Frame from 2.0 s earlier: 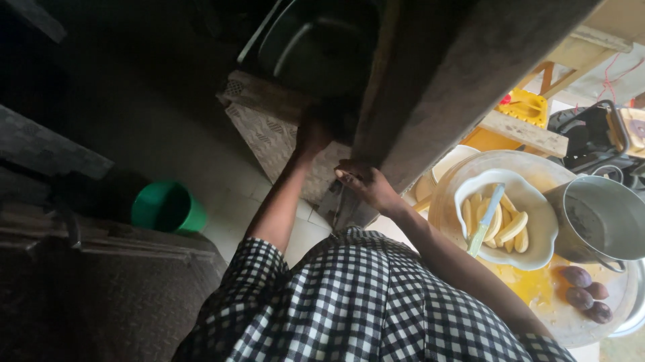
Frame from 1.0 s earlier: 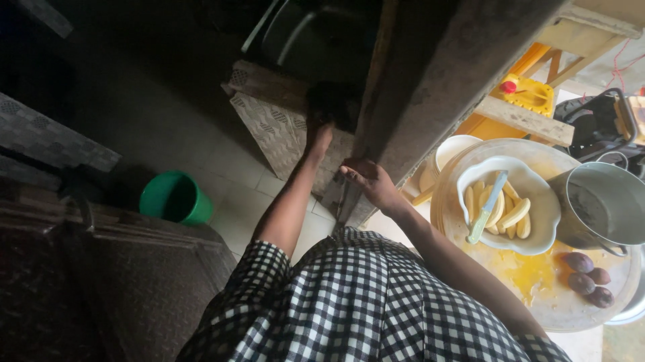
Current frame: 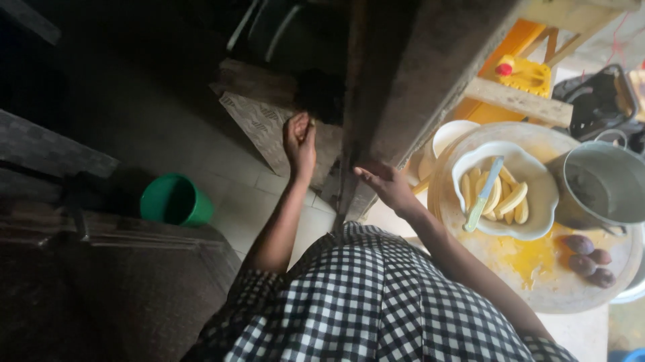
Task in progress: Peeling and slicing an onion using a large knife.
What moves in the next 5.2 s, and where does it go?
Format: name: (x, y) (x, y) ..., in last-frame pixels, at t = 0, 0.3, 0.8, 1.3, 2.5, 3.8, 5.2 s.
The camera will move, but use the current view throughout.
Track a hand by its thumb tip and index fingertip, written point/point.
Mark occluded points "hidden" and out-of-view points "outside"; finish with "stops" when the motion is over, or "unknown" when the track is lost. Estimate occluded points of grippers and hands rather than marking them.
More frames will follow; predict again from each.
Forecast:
large knife with pale green handle: (484, 193) (484, 193) (484, 193) (498, 200) outside outside outside
red onion: (602, 278) (602, 278) (602, 278) (602, 278) (602, 278) (602, 278) (596, 303)
left hand: (312, 122)/(306, 114) (370, 176)/(367, 177) (467, 224)/(467, 220) (512, 235)/(502, 225) (571, 290)/(562, 283) outside (607, 326)/(624, 324)
right hand: (358, 173)/(359, 170) (378, 191)/(375, 191) (447, 212)/(448, 207) (471, 223)/(490, 212) (586, 293)/(577, 298) outside outside

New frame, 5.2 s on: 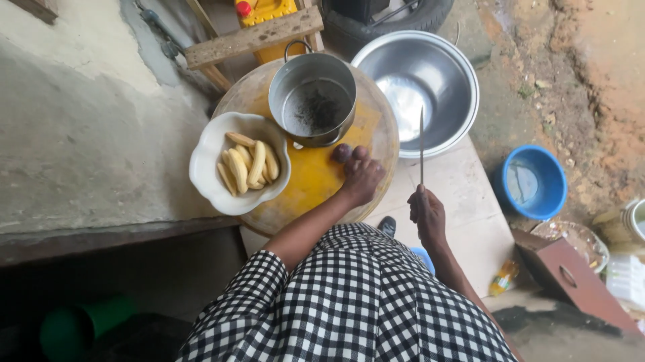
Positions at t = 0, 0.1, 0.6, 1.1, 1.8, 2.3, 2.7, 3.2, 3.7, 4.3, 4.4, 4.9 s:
large knife with pale green handle: (421, 161) (424, 157) (447, 147) (485, 120) (443, 126) (476, 144) (529, 95) (549, 113) outside outside outside outside
red onion: (371, 168) (375, 166) (399, 153) (437, 135) (451, 131) (453, 146) (451, 153) (504, 146) (592, 130) (625, 114) (618, 111) (608, 86)
left hand: (375, 184)/(384, 174) (379, 182)/(385, 173) (370, 177)/(370, 174) (434, 141)/(438, 112) (444, 146)/(457, 109) (442, 153)/(463, 117) (450, 156)/(466, 127) (516, 161)/(527, 125) (612, 136)/(627, 105) (638, 120)/outside (628, 112)/outside (609, 82)/(631, 58)
right hand: (423, 187)/(411, 202) (427, 184)/(416, 199) (452, 171)/(443, 190) (487, 150)/(470, 167) (463, 164)/(459, 173) (480, 163)/(466, 176) (471, 162)/(476, 150) (525, 155)/(524, 155) (623, 138)/(617, 131) (638, 116)/(635, 118) (644, 115)/(640, 114) (642, 120)/outside

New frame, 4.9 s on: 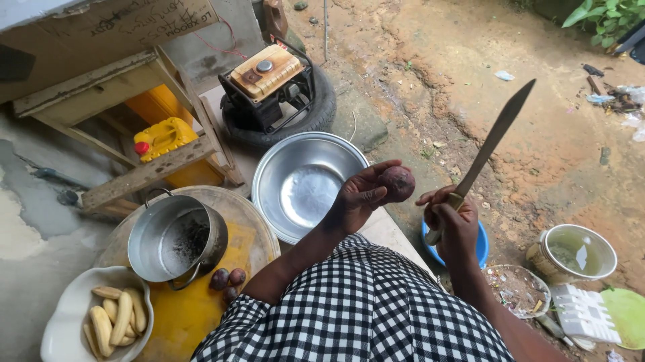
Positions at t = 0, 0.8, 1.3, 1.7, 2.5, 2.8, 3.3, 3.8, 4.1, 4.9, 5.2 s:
large knife with pale green handle: (482, 159) (413, 147) (449, 148) (492, 117) (518, 128) (511, 128) (402, 154) (437, 155) (407, 154) (417, 144) (476, 125)
red onion: (397, 184) (420, 164) (423, 167) (427, 173) (412, 174) (416, 171) (416, 164) (417, 169) (417, 164) (415, 171) (414, 172)
left hand: (383, 189)/(400, 164) (421, 186)/(415, 147) (419, 184)/(419, 149) (425, 192)/(428, 155) (394, 182)/(414, 158) (402, 179)/(414, 154) (409, 178)/(409, 149) (411, 183)/(411, 153) (409, 179)/(405, 152) (410, 180)/(411, 154) (409, 180)/(412, 154)
right hand: (438, 204)/(439, 201) (431, 183)/(438, 189) (441, 171)/(451, 184) (442, 176)/(449, 171) (463, 164)/(465, 163) (464, 179)/(467, 171) (428, 182)/(430, 196) (449, 171)/(442, 193) (432, 182)/(435, 199) (436, 173)/(444, 190) (435, 182)/(442, 179)

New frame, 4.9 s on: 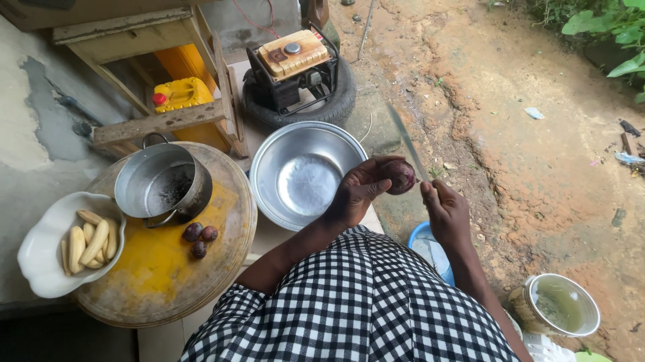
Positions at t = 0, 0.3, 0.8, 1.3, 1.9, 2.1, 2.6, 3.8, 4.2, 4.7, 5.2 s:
large knife with pale green handle: (411, 153) (469, 144) (474, 142) (487, 149) (390, 166) (395, 167) (391, 164) (490, 157) (487, 159) (459, 302) (454, 350)
red onion: (398, 177) (397, 177) (397, 182) (395, 181) (394, 174) (394, 176) (396, 174) (398, 187) (394, 181) (399, 152) (409, 151)
left hand: (390, 184)/(398, 159) (389, 183)/(399, 160) (385, 179)/(397, 164) (381, 169)/(400, 167) (383, 172)/(396, 159) (385, 173)/(398, 162) (383, 170)/(397, 162) (380, 171)/(405, 176) (379, 168)/(396, 166) (390, 141)/(398, 140) (402, 142)/(406, 138)
right hand: (422, 185)/(428, 205) (416, 192)/(424, 191) (424, 187)/(427, 186) (431, 198)/(440, 197) (403, 197)/(414, 203) (408, 195)/(416, 198) (406, 196)/(412, 205) (437, 190)/(440, 189) (436, 196)/(433, 194) (514, 318)/(509, 317) (520, 329)/(519, 323)

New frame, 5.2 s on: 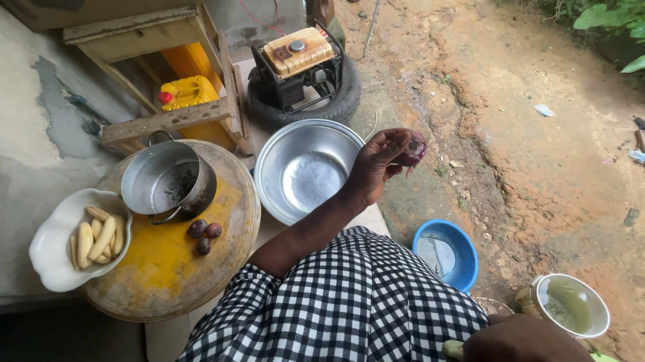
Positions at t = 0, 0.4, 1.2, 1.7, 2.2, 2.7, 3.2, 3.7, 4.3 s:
large knife with pale green handle: (456, 349) (533, 142) (406, 147) (489, 140) (472, 142) (402, 148) (484, 140) (483, 135) (480, 148)
red onion: (410, 149) (407, 162) (399, 170) (400, 174) (395, 167) (395, 163) (394, 164) (396, 171) (397, 159)
left hand: (402, 139)/(407, 135) (395, 151)/(407, 146) (406, 167)/(408, 163) (388, 154)/(408, 157) (380, 150)/(398, 153) (380, 149)/(396, 148) (380, 148)/(399, 150) (384, 151)/(405, 159) (379, 151)/(397, 145)
right hand: (523, 328)/(522, 322) (444, 187)/(448, 176) (414, 177)/(423, 174) (437, 171)/(436, 172) (430, 192)/(430, 192) (408, 183)/(413, 190) (417, 177)/(423, 177) (426, 169)/(428, 169) (430, 174)/(429, 170)

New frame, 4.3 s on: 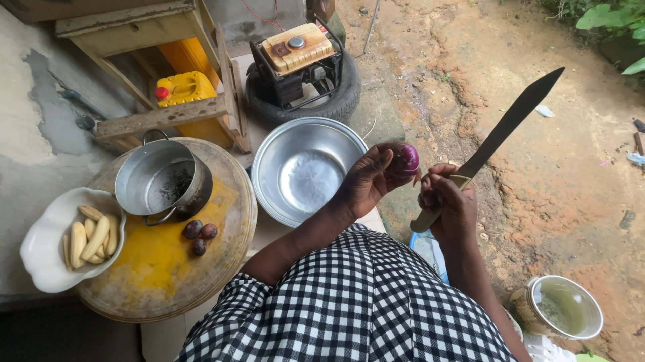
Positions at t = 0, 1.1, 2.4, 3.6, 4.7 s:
large knife with pale green handle: (487, 151) (478, 147) (408, 155) (410, 160) (412, 158)
left hand: (384, 153)/(402, 147) (384, 152)/(403, 147) (395, 173)/(395, 141) (391, 171)/(401, 145) (417, 173)/(424, 137)
right hand: (435, 176)/(434, 172) (425, 186)/(431, 187) (406, 185)/(414, 201) (402, 190)/(410, 202) (417, 189)/(419, 192)

